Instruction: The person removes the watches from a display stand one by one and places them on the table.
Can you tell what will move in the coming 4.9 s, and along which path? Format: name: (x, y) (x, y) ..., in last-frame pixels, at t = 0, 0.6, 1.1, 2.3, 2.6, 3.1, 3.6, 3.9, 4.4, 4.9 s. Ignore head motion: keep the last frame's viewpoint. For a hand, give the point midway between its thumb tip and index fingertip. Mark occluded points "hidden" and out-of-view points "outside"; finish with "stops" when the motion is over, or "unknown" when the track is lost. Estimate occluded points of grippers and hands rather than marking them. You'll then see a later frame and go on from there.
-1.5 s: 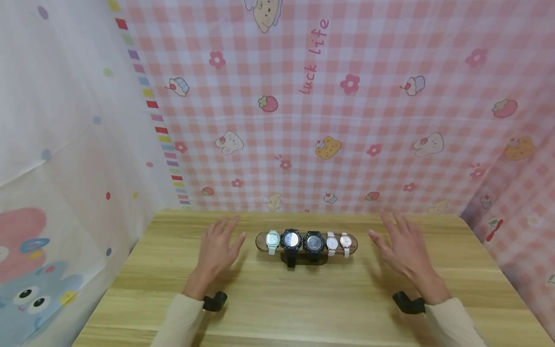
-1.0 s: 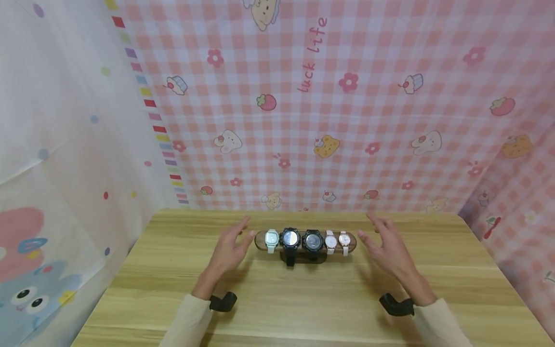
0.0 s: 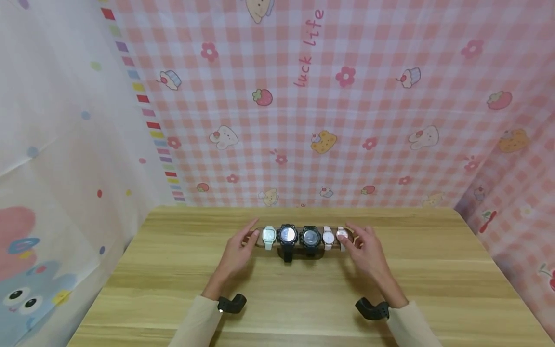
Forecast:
small rose-gold watch with cream strap: (343, 236) (343, 236) (344, 235) (350, 234) (353, 234) (356, 240) (360, 252) (354, 264) (345, 274) (341, 276)
right hand: (337, 228) (337, 228) (337, 229) (344, 228) (346, 228) (348, 232) (351, 246) (344, 259) (335, 269) (330, 272)

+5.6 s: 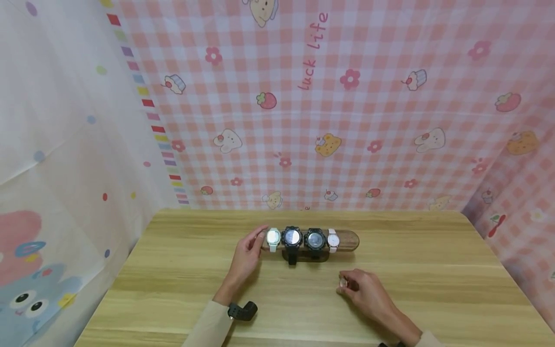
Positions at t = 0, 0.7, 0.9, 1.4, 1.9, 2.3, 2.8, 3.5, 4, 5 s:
white-faced watch with pale pink strap: (333, 241) (333, 241) (333, 241) (333, 241) (333, 241) (333, 241) (333, 240) (333, 240) (334, 241) (345, 241)
right hand: (333, 281) (336, 272) (338, 268) (341, 245) (334, 238) (331, 235) (329, 235) (328, 235) (328, 236) (339, 235)

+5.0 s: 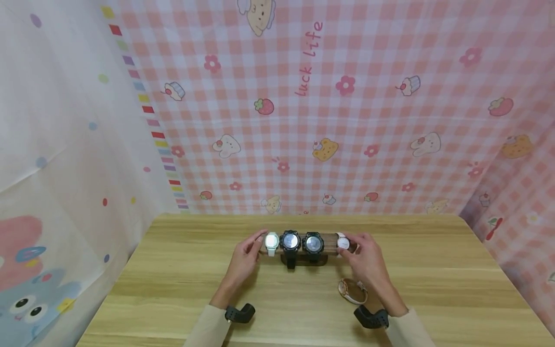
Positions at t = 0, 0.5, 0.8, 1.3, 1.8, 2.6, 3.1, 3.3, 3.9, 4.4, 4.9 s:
white-faced watch with pale pink strap: (343, 244) (348, 244) (350, 244) (354, 244) (356, 245) (360, 246) (356, 249) (350, 253) (333, 267) (323, 277) (317, 282)
right hand: (337, 239) (341, 239) (345, 239) (349, 240) (350, 241) (354, 241) (349, 246) (343, 251) (325, 264) (315, 273) (311, 277)

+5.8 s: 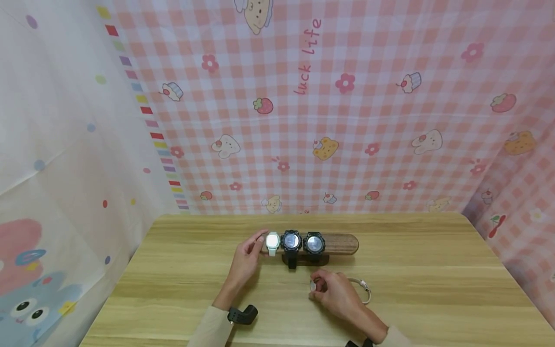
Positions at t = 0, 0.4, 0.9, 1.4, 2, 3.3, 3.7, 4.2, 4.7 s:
white-faced watch with pale pink strap: (315, 286) (315, 286) (327, 289) stops
dark green-black digital sports watch: (315, 244) (315, 244) (315, 244) (315, 244) (315, 242) (326, 242) (331, 242) (343, 241) (353, 241)
right hand: (307, 282) (306, 280) (316, 262) (317, 241) (310, 237) (320, 237) (325, 236) (336, 235) (346, 234)

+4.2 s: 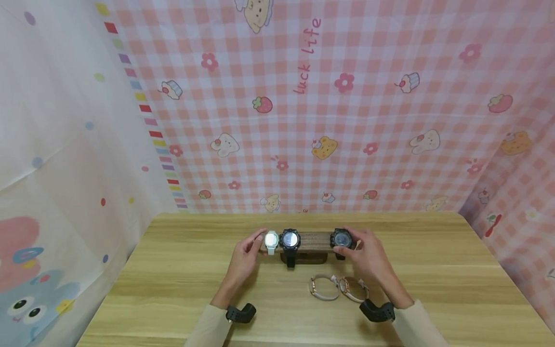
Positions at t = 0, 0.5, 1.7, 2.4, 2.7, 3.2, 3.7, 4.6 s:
dark green-black digital sports watch: (342, 240) (351, 240) (358, 238) (329, 251) (319, 256) (301, 269) (292, 279) (289, 282)
right hand: (335, 234) (344, 233) (349, 231) (319, 245) (310, 250) (293, 262) (285, 271) (282, 274)

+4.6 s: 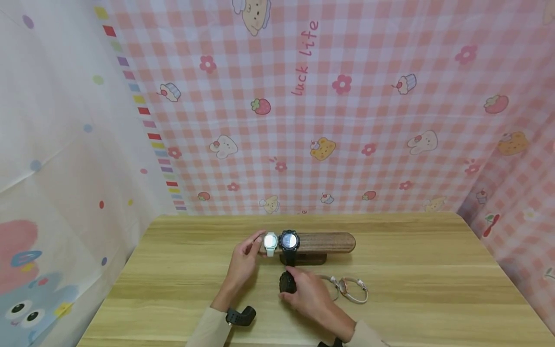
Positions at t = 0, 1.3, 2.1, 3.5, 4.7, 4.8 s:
left hand: (263, 232) (263, 232) (262, 232) (262, 231) (274, 236) (275, 236)
right hand: (281, 275) (278, 271) (334, 225) (332, 231) stops

